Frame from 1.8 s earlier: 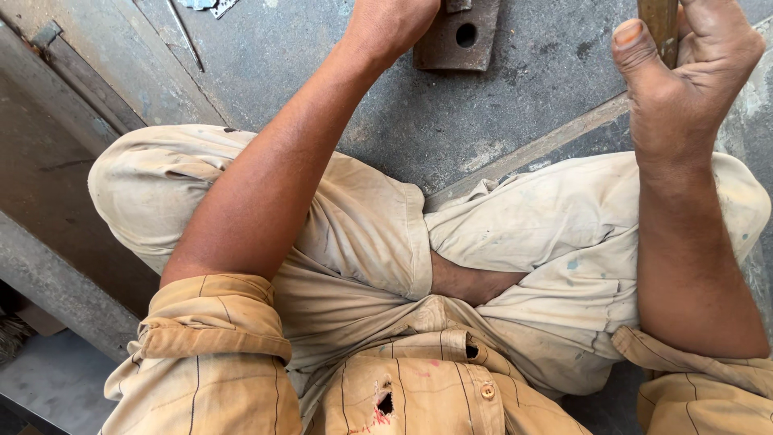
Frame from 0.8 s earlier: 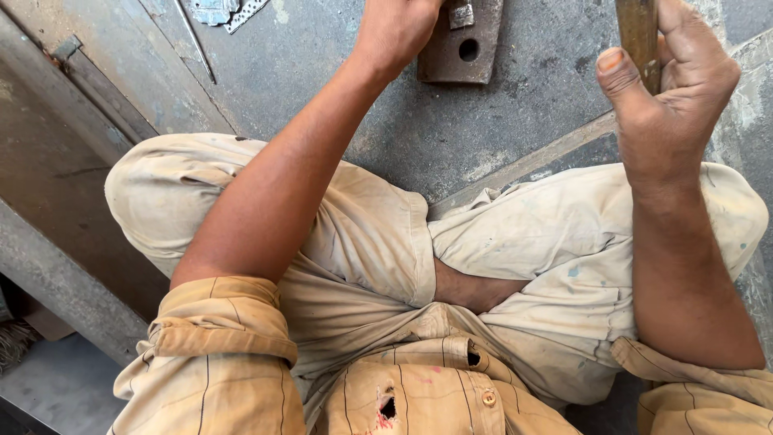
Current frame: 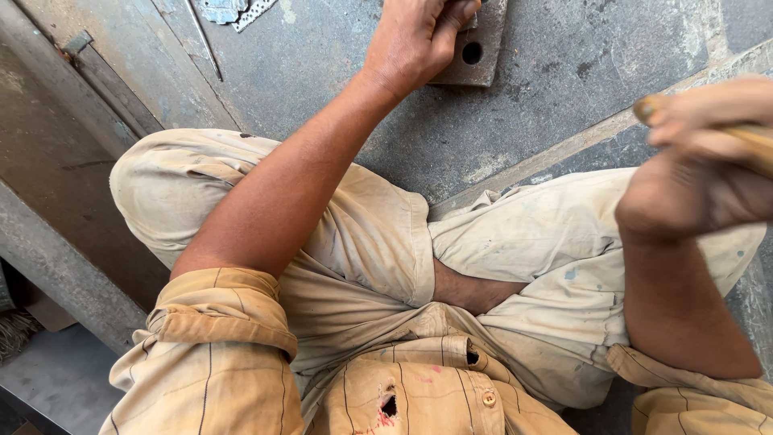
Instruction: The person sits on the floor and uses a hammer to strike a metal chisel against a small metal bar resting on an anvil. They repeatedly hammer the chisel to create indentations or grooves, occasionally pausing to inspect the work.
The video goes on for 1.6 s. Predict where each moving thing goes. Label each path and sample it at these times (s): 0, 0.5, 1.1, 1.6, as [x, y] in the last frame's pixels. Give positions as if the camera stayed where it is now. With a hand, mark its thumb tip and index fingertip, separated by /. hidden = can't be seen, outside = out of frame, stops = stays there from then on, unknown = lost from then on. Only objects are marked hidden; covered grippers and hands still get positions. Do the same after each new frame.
ball-peen hammer with wooden handle: [749, 140] [651, 36] [684, 32] [584, 7]
left hand: [471, 4]/[463, 3] outside/[451, 6] [461, 5]/[464, 14] [482, 4]/outside
right hand: [668, 110]/[669, 104] [596, 66]/[617, 84] [643, 54]/[644, 69] [568, 76]/[592, 96]

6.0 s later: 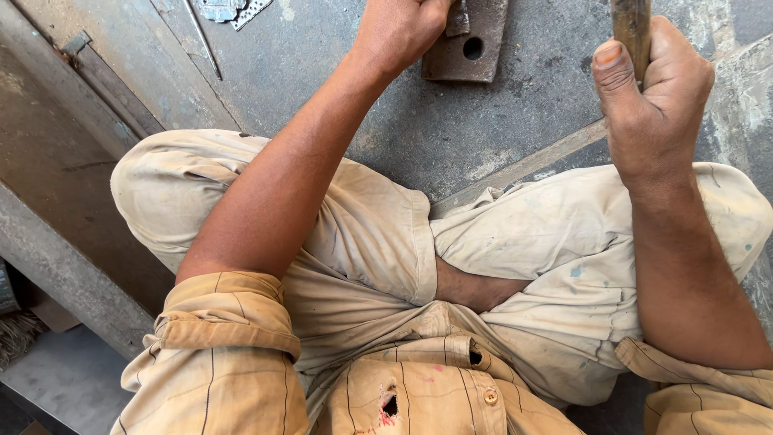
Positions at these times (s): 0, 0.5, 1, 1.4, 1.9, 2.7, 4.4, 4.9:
ball-peen hammer with wooden handle: [630, 19] [553, 13] [630, 24] [630, 30] [630, 21] [602, 16] [674, 29] [652, 52]
left hand: outside/[444, 3] outside outside/[417, 13] outside/[418, 14] [444, 1]/outside outside unknown
right hand: [606, 52]/[615, 82] [548, 80]/[582, 91] [598, 48]/[614, 76] [600, 48]/[606, 68] [605, 51]/[619, 84] [575, 57]/[595, 88] [611, 10]/[598, 39] [609, 34]/[607, 68]

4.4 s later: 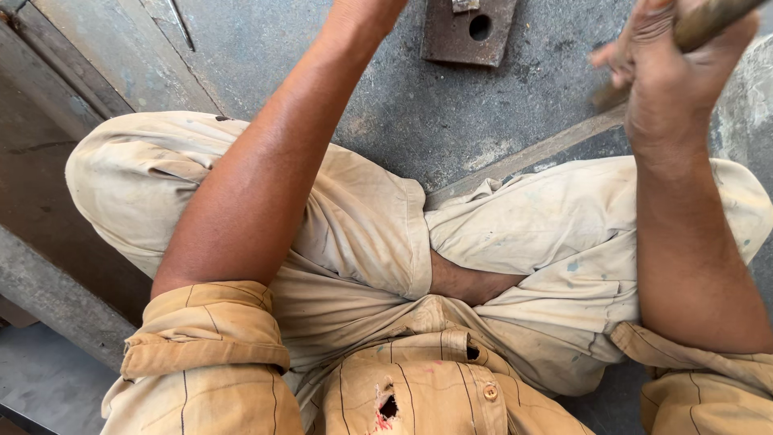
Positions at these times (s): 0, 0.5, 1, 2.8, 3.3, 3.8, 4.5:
ball-peen hammer with wooden handle: [710, 19] [681, 43] [637, 125] [530, 193] [640, 229] [580, 92] [570, 288]
right hand: outside/[623, 26] [636, 21]/[628, 59] [710, 87]/[674, 69] [508, 221]/[501, 210] [580, 260]/[585, 223] [536, 158]/[548, 156] [553, 307]/[532, 296]

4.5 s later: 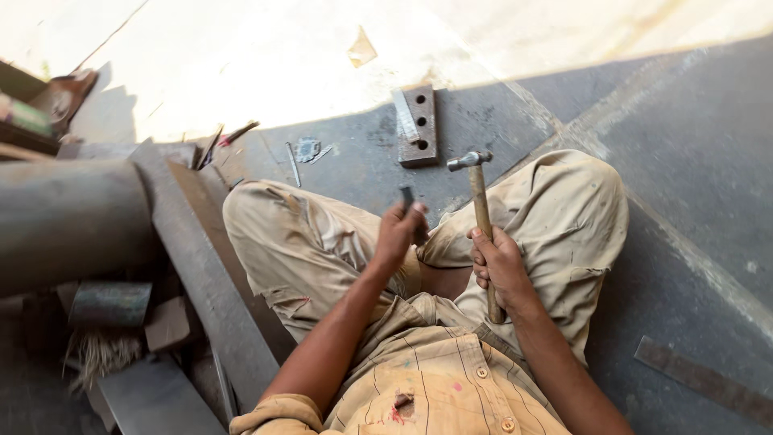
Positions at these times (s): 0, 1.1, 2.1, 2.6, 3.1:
ball-peen hammer with wooden handle: [482, 217] [595, 225] [503, 209] [452, 146] [429, 126]
short metal chisel: [409, 205] [433, 228] hidden hidden hidden
left hand: [418, 199]/[423, 208] [436, 240]/[439, 261] unknown
right hand: [475, 230]/[469, 237] [570, 272]/[557, 268] [504, 177]/[510, 187] [437, 169]/[445, 173] [412, 147]/[419, 156]

